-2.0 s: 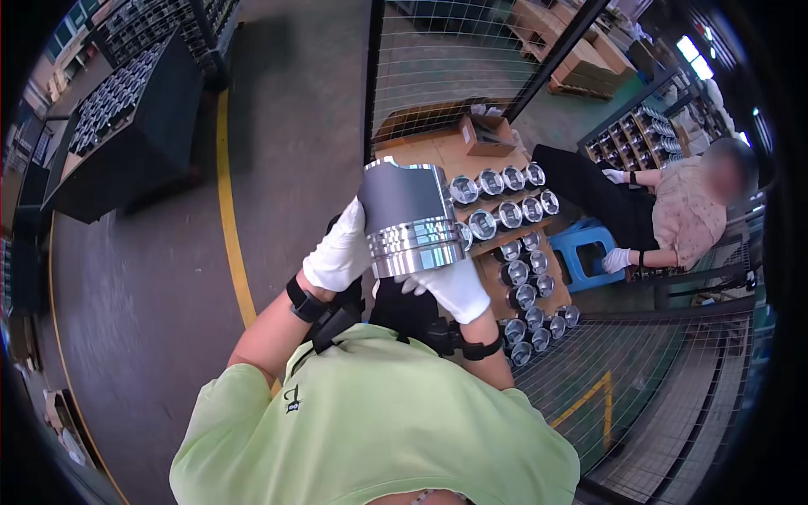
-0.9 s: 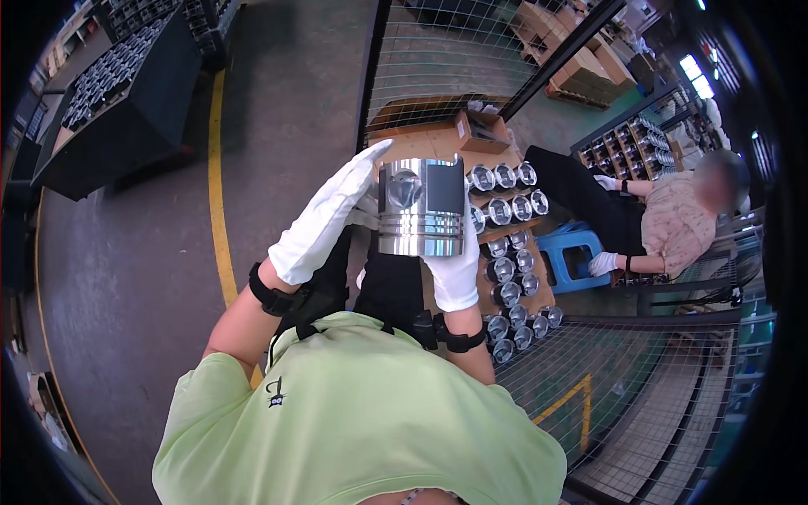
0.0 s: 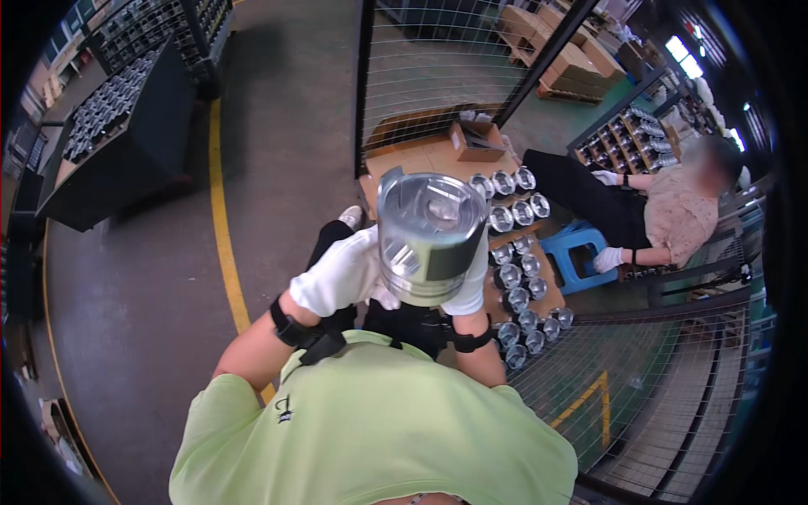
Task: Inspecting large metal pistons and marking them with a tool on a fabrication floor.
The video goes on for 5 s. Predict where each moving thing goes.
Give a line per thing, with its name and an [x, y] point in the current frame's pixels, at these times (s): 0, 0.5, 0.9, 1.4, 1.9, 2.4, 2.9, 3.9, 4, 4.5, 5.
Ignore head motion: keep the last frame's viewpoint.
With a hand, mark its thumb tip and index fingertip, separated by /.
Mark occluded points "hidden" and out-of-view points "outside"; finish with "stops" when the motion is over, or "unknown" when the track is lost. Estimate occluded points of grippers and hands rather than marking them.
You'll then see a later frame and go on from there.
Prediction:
large metal piston with dark skirt: [429, 235] [356, 243] [361, 230] [383, 231] [424, 202] [429, 206] stops
large metal piston with dark skirt: hidden hidden [489, 347] [489, 347] [489, 347] [489, 347] [489, 347] [462, 349] [460, 331] [458, 286] [411, 271]
left hand: [378, 232]/[408, 235] [320, 208]/[358, 202] [329, 202]/[356, 198] [354, 214]/[379, 224] [339, 246]/[340, 250] [339, 244]/[340, 247] [336, 234]/[337, 236] [277, 277]/[278, 279] [319, 264]/[319, 267] [415, 291]/[428, 260] [366, 295]/[377, 255]
right hand: [441, 240]/[462, 201] [416, 238]/[398, 204] [402, 254]/[413, 225] [388, 235]/[396, 217] [409, 207]/[409, 203] [407, 225]/[406, 219] [452, 350]/[449, 351] [463, 327]/[463, 341] [472, 315]/[465, 330] [485, 264]/[474, 260] [440, 239]/[428, 240]

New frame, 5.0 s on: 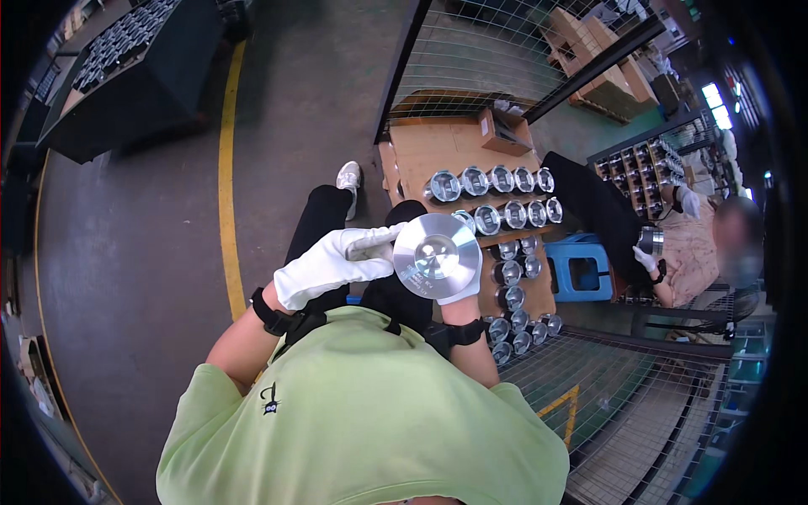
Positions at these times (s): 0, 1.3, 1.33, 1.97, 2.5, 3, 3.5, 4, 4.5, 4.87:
large metal piston with dark skirt: [436, 255] [364, 217] [367, 214] [403, 212] [410, 227] [408, 221] [411, 219] [447, 208] [424, 216] [372, 220]
left hand: [382, 271]/[400, 231] [325, 174]/[383, 187] [321, 172]/[376, 180] [326, 162]/[369, 141] [365, 215]/[372, 143] [343, 189]/[400, 192] [394, 195]/[396, 175] [372, 185]/[387, 194] [393, 201]/[423, 211] [345, 167]/[380, 167]
right hand: [464, 225]/[452, 225] [405, 250]/[428, 208] [390, 261]/[428, 207] [392, 232]/[431, 196] [400, 239]/[399, 217] [383, 258]/[365, 249] [405, 247]/[435, 211] [442, 243]/[419, 208] [432, 225]/[453, 198] [414, 220]/[419, 184]

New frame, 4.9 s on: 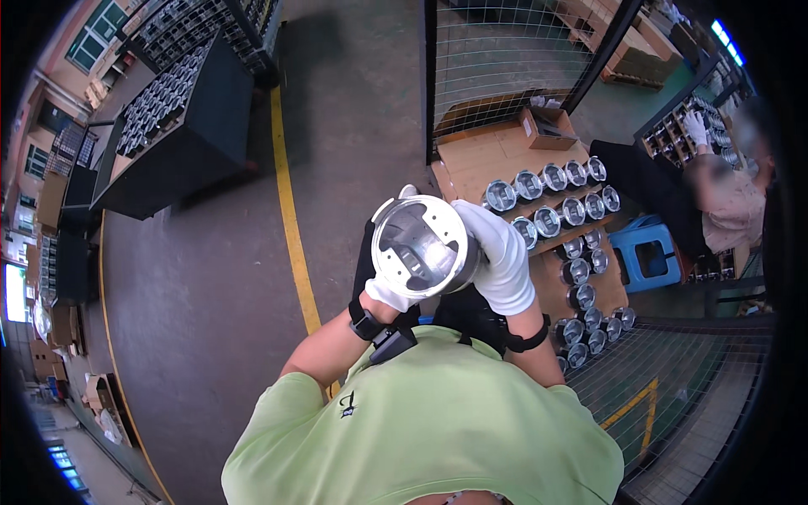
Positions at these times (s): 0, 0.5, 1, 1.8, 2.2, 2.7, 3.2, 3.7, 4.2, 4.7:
large metal piston with dark skirt: [423, 246] [408, 235] [423, 228] [465, 207] [520, 151] [528, 155] stops
large metal piston with dark skirt: hidden hidden hidden [529, 380] [529, 380] [529, 380] [529, 380] [514, 379] [512, 376] [529, 312]
left hand: [393, 199]/[425, 195] [404, 208]/[431, 200] [407, 203]/[431, 193] [431, 193]/[447, 198] [389, 226]/[391, 237] [382, 218]/[387, 231] [388, 202]/[388, 216] [377, 218]/[376, 232] [336, 246]/[337, 256] [442, 247]/[435, 254]
right hand: [464, 240]/[461, 206] [485, 239]/[480, 206] [464, 252]/[484, 200] [469, 213]/[482, 183] [513, 150]/[533, 137] [528, 156]/[531, 145] [497, 355]/[499, 357] [504, 367]/[501, 372] [505, 363]/[506, 366] [528, 311]/[531, 308]

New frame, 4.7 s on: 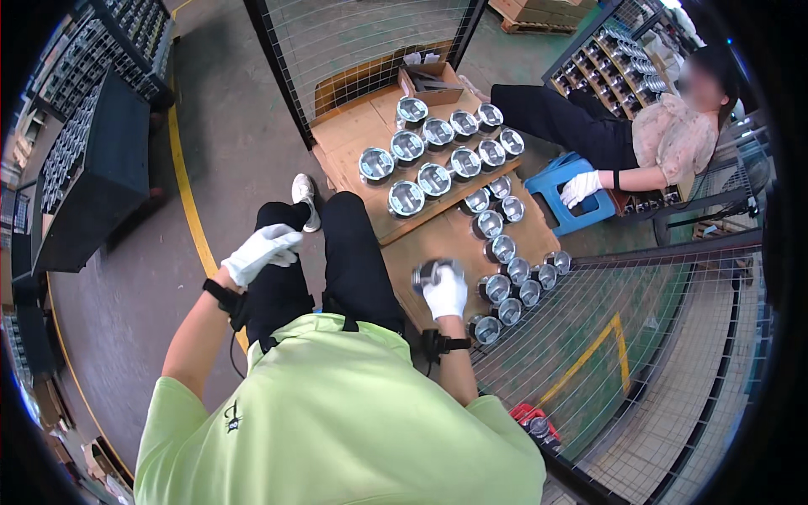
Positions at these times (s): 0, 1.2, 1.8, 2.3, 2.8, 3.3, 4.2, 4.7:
large metal piston with dark skirt: [434, 278] [320, 239] [329, 252] [349, 259] [325, 252] [332, 253] [256, 249] [250, 217]
left hand: [299, 233]/[299, 241] [248, 254]/[245, 209] [285, 283]/[288, 277] [284, 248]/[293, 287] [281, 257]/[279, 277] [288, 276]/[280, 293] [249, 215]/[280, 210] [223, 185]/[261, 175]
right hand: [431, 277]/[435, 273] [343, 205]/[307, 207] [350, 201]/[314, 216] [351, 208]/[329, 231] [342, 194]/[309, 211] [350, 218]/[329, 203] [271, 201]/[272, 207] [274, 272]/[291, 205]

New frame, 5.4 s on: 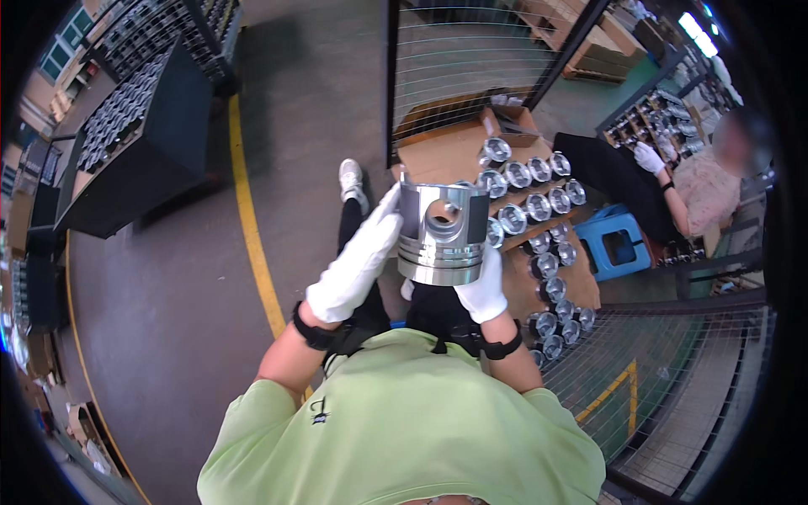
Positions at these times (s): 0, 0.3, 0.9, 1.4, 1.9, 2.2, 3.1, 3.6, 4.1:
large metal piston with dark skirt: [442, 232] [456, 241] [445, 236] [440, 235] [417, 232] [455, 237] [420, 265] [419, 240] [431, 257]
left hand: [388, 205]/[391, 183] [404, 231]/[434, 196] [425, 214]/[428, 191] [396, 198]/[431, 183] [348, 191]/[407, 182] [335, 202]/[416, 172] [413, 313]/[410, 198] [436, 272]/[420, 184] [438, 268]/[447, 203]
right hand: [434, 258]/[442, 235] [459, 247]/[410, 259] [449, 262]/[468, 227] [443, 262]/[467, 230] [422, 267]/[444, 223] [448, 258]/[457, 235] [444, 250]/[459, 212] [503, 228]/[515, 196] [451, 230]/[459, 213]

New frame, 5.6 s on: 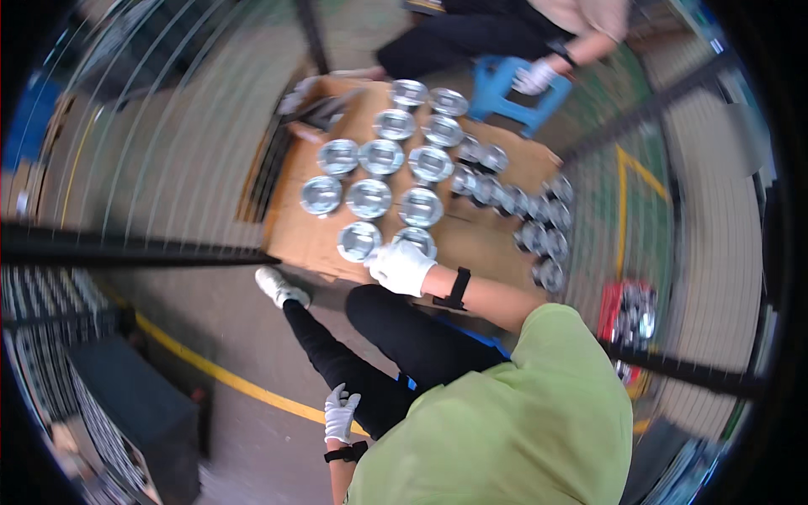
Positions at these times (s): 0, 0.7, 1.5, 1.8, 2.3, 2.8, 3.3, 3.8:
large metal piston with dark skirt: [548, 274] [556, 278] [513, 319] [511, 308] [393, 500] [394, 469] [397, 434] [389, 493]
left hand: [357, 394]/[344, 384] [347, 418]/[338, 410] [363, 425]/[354, 418] [398, 377]/[386, 354] [358, 463]/[295, 396] [381, 416]/[354, 395] [405, 434]/[399, 414] [391, 461]/[403, 417]
right hand: [381, 269]/[380, 267] [527, 281]/[527, 282] [493, 298]/[499, 293] [480, 304]/[485, 295] [449, 419]/[428, 407] [386, 355]/[362, 372] [397, 334]/[368, 353] [411, 368]/[387, 339]

